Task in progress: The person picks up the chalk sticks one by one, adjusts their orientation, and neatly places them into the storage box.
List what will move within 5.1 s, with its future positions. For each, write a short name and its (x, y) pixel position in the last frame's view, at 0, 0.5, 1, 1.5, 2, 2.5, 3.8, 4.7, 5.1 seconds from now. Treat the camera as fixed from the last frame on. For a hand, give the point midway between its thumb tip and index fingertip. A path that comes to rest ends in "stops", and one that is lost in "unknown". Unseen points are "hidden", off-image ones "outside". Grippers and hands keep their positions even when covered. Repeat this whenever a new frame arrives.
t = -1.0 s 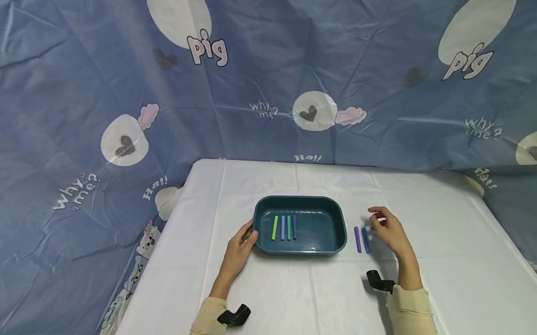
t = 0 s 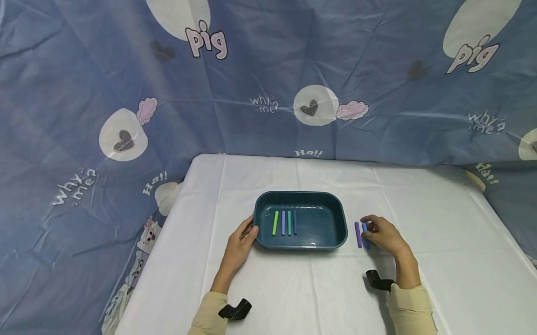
blue chalk stick: (366, 234) (368, 232) (372, 227) (366, 221) (360, 214) (353, 210) (329, 209) (315, 211) (307, 215)
right hand: (357, 227) (361, 224) (364, 218) (360, 213) (353, 205) (347, 202) (322, 201) (307, 202) (301, 207)

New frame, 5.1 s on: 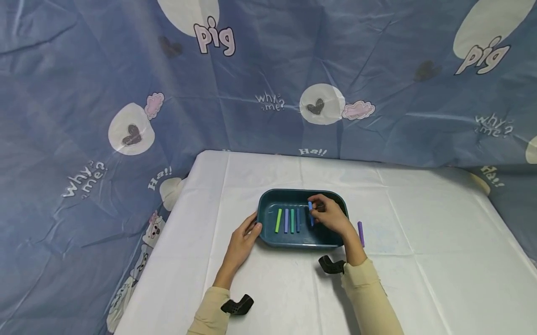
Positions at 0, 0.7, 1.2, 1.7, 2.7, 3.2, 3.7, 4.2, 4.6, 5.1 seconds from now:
right hand: (305, 206) (299, 212) (298, 213) (298, 213) (304, 204) (314, 202) (325, 202) (340, 201) (347, 205) (354, 218)

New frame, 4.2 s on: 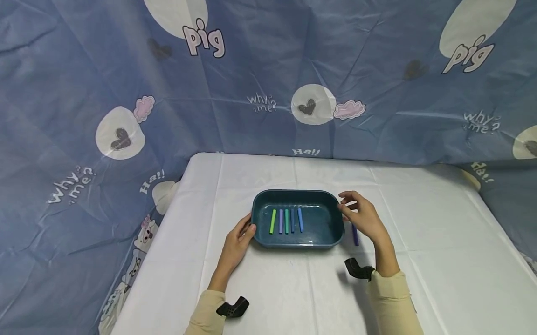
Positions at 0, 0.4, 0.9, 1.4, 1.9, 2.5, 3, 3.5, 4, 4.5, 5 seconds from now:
purple chalk stick: (355, 234) (355, 234) (355, 234) (356, 232) (358, 231) (354, 227) (351, 218) (344, 213) (334, 213) (324, 215) (316, 213)
right hand: (332, 200) (340, 205) (347, 217) (345, 224) (348, 221) (346, 217) (343, 206) (336, 203) (325, 202) (314, 204) (307, 203)

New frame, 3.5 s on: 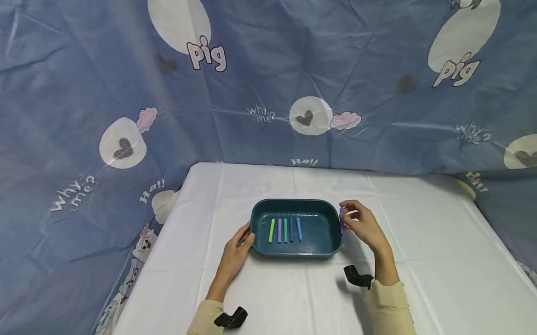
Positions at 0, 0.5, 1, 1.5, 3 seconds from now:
purple chalk stick: (342, 220) (332, 220) (322, 221) (315, 220) (306, 226)
right hand: (334, 210) (324, 210) (312, 212) (306, 211) (298, 221)

